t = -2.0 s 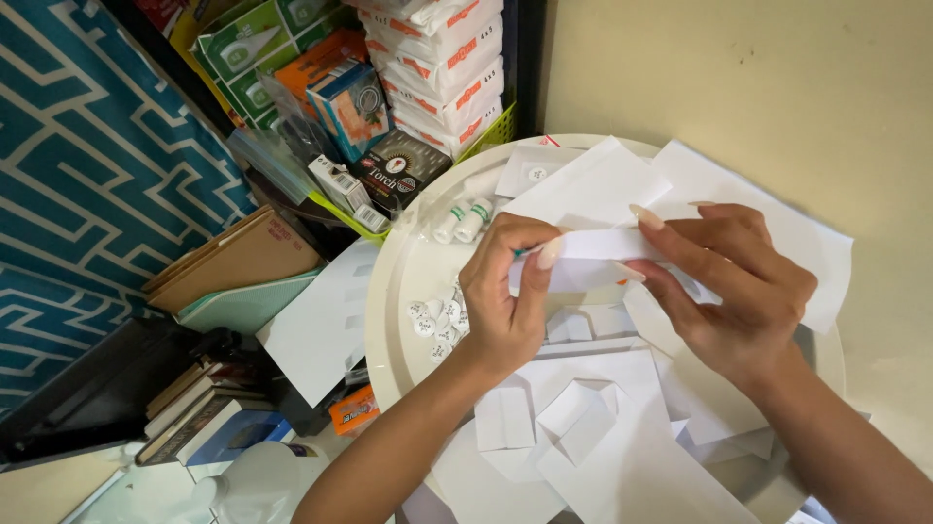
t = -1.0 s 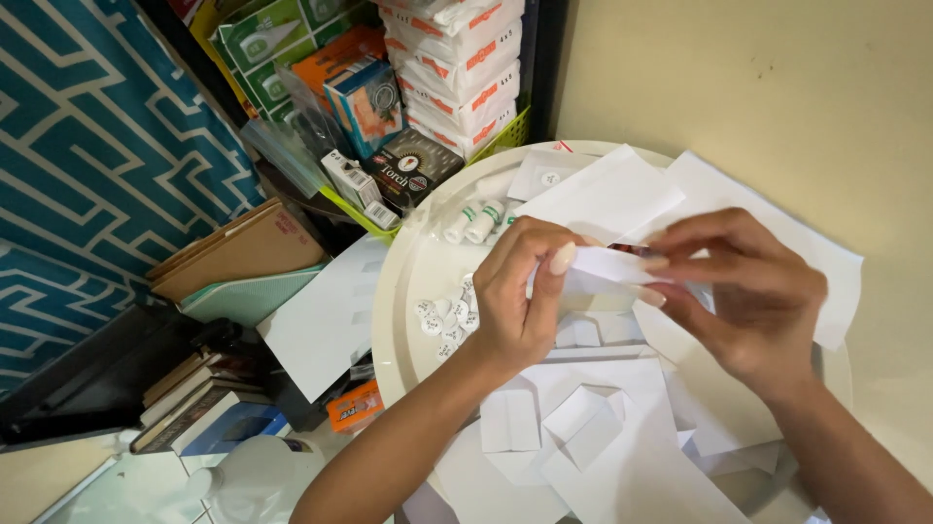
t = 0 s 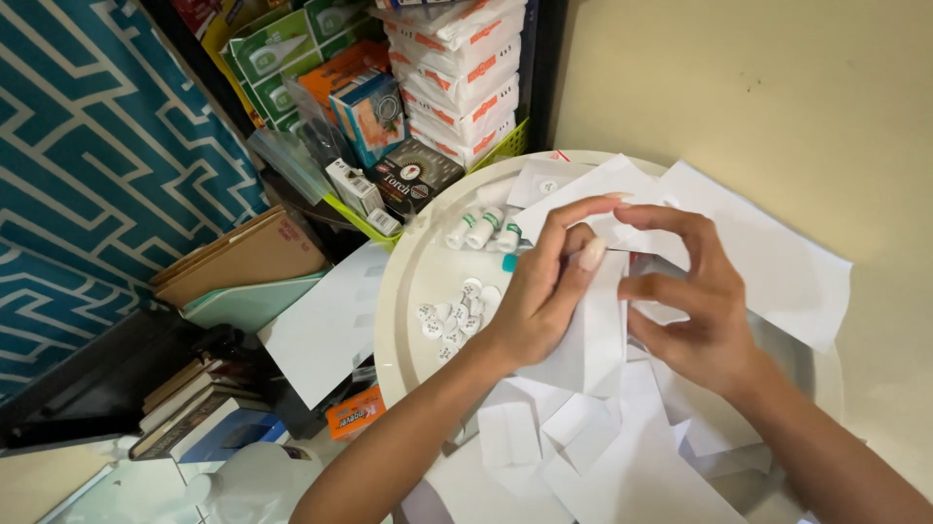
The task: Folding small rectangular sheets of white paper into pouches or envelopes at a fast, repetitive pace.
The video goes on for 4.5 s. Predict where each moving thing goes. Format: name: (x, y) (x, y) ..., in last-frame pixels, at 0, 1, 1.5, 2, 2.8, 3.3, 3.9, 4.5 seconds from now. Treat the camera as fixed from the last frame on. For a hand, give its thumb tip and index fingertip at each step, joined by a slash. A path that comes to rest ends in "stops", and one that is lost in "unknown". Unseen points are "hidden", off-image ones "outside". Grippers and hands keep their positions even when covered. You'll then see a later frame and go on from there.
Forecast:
white paper sheet: (586, 320) (601, 320) (599, 319) (595, 315) (614, 305) (623, 298) (621, 304) (613, 307)
left hand: (595, 249)/(613, 201) (591, 257)/(617, 233) (572, 254)/(572, 244) (577, 251)/(579, 246) (586, 256)/(646, 261) (605, 269)/(651, 268) (596, 265)/(639, 269) (600, 263)/(625, 257)
right hand: (634, 289)/(625, 302) (665, 261)/(661, 255) (656, 260)/(648, 257) (651, 257)/(660, 231) (651, 260)/(643, 237) (660, 263)/(651, 245) (652, 279)/(641, 260) (658, 266)/(654, 267)

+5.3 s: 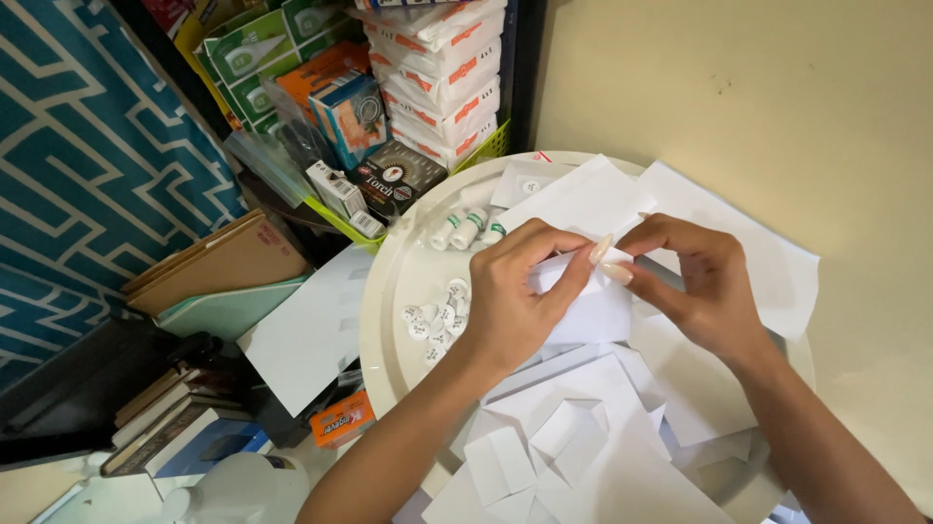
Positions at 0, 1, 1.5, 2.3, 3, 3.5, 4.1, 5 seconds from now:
white paper sheet: (589, 298) (591, 298) (589, 275) (599, 305) (571, 320) (572, 317) (577, 333) (581, 288)
left hand: (591, 244)/(595, 250) (599, 254)/(597, 255) (583, 248)/(581, 220) (567, 227)/(597, 218) (570, 229)/(607, 240) (577, 243)/(592, 250) (596, 261)/(596, 262) (549, 225)/(545, 192)
right hand: (617, 268)/(615, 261) (596, 283)/(609, 284) (635, 244)/(646, 255) (654, 228)/(720, 211) (673, 268)/(594, 256) (634, 251)/(644, 238) (607, 256)/(608, 250) (628, 235)/(635, 259)

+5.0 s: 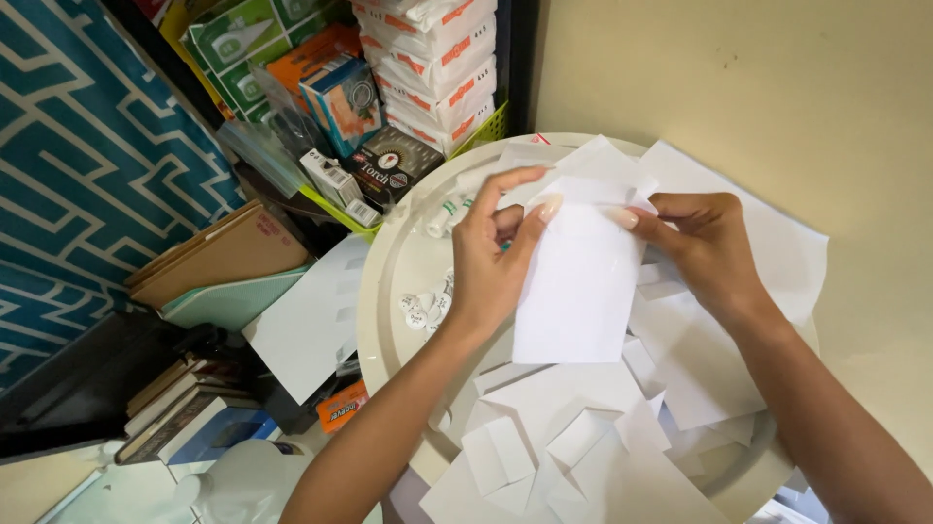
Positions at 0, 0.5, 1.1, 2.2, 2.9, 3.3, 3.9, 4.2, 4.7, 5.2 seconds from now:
white paper sheet: (579, 272) (590, 357) (557, 327) stops
white paper sheet: (598, 162) (598, 162) (598, 162) (583, 191) (577, 250) (585, 258) (590, 276) (601, 285) (586, 241) (547, 222)
left hand: (542, 208)/(538, 174) (486, 188)/(489, 153) (519, 217)/(535, 193) (558, 252)/(539, 190) (517, 204)/(527, 166) (545, 214)/(529, 219) (539, 213)/(549, 190) (538, 222)/(552, 195) (485, 192)/(519, 163) (526, 194)/(528, 189)
right hand: (627, 217)/(634, 242) (579, 278)/(563, 240) outside (586, 216)/(634, 163) (621, 211)/(629, 179) (625, 208)/(632, 188) (633, 209)/(625, 190) (631, 207)/(621, 181) (648, 190)/(639, 193) (660, 203)/(624, 200)

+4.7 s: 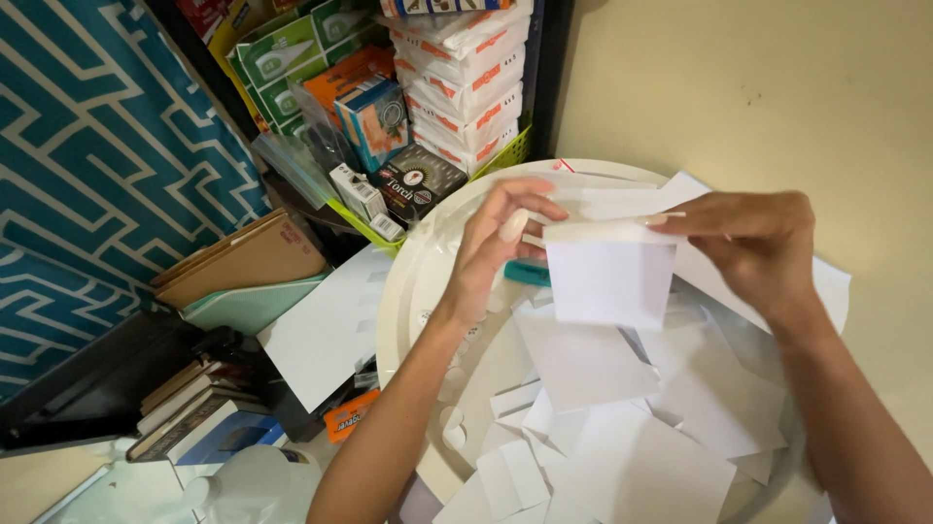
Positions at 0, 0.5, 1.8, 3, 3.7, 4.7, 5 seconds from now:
white paper sheet: (612, 274) (579, 255) (591, 290) (574, 279) (552, 284) (574, 281) (577, 293)
left hand: (517, 222)/(548, 193) (555, 225)/(556, 219) (599, 263)/(596, 266) (570, 245)/(573, 240) (538, 221)/(540, 223) (561, 229)/(564, 217) (577, 239)/(578, 233)
right hand: (673, 225)/(665, 227) (687, 240)/(652, 235) (623, 251)/(621, 255) (608, 259)/(607, 248) (606, 252)/(601, 249) (633, 224)/(632, 220) (615, 240)/(606, 244)

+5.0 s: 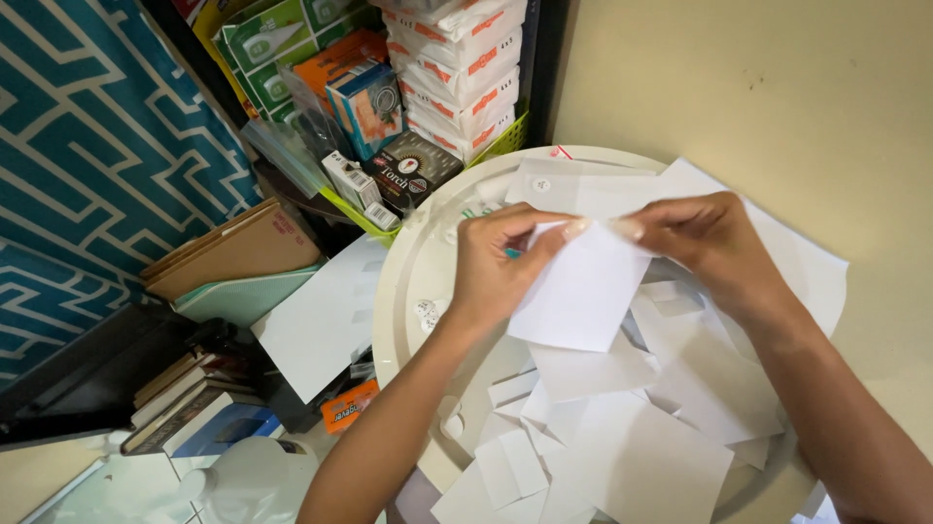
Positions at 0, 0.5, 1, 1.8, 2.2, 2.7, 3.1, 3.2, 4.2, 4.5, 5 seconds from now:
white paper sheet: (579, 284) (570, 277) (582, 285) (567, 275) (542, 260) (548, 270) (555, 269) (552, 269) (574, 234) (591, 257) (653, 220)
left hand: (578, 228)/(579, 222) (519, 196)/(563, 207) (572, 234)/(582, 229) (571, 230)/(575, 232) (527, 201)/(529, 201) (527, 201)/(534, 199) (529, 200)/(531, 198) (527, 198)/(525, 201) (538, 203)/(540, 203) (566, 225)/(574, 238) (578, 242)/(590, 215)
right hand: (617, 229)/(608, 233) (614, 230)/(613, 230) (609, 249)/(602, 242) (580, 275)/(579, 272) (581, 264)/(587, 261) (587, 275)/(614, 275) (603, 259)/(614, 281) (605, 248)/(608, 272) (659, 190)/(626, 212) (608, 244)/(620, 199) (690, 224)/(645, 240)

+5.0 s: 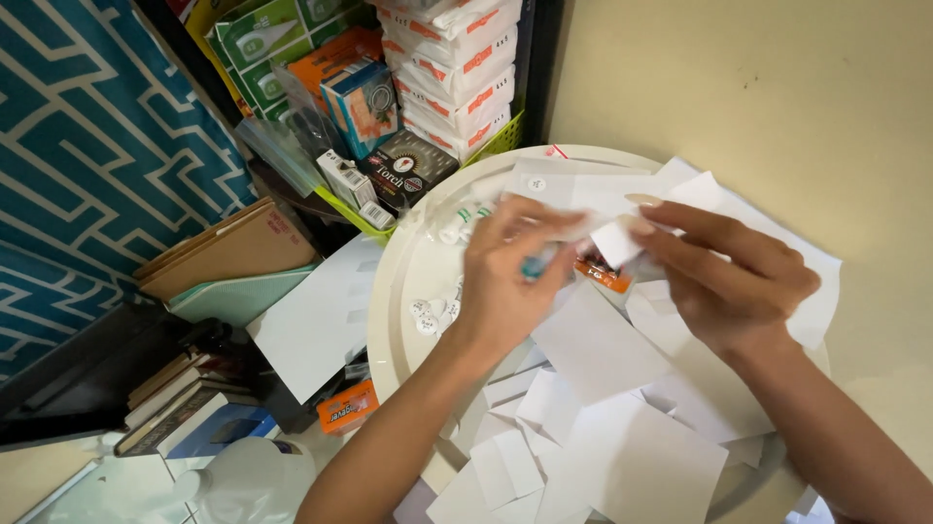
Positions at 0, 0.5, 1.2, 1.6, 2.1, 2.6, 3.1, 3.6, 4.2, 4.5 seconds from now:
white paper sheet: (649, 218) (584, 190) (531, 176) (524, 177) (521, 176) (521, 179) (525, 169) (532, 171) stops
left hand: (574, 240)/(586, 214) (561, 229)/(565, 226) (580, 255)/(558, 202) (584, 251)/(565, 206) (586, 249)/(576, 228) (590, 251)/(571, 207) (591, 246)/(585, 262) (597, 252)/(586, 264) (598, 250)/(590, 251) (601, 253)/(589, 251)
right hand: (685, 222)/(640, 238) (649, 249)/(639, 260) (620, 276)/(624, 259) (630, 241)/(642, 229) (630, 231)/(655, 224) (621, 234)/(648, 196) (623, 231)/(643, 150) (620, 231)/(641, 156) (611, 233)/(609, 238) (617, 232)/(609, 241)

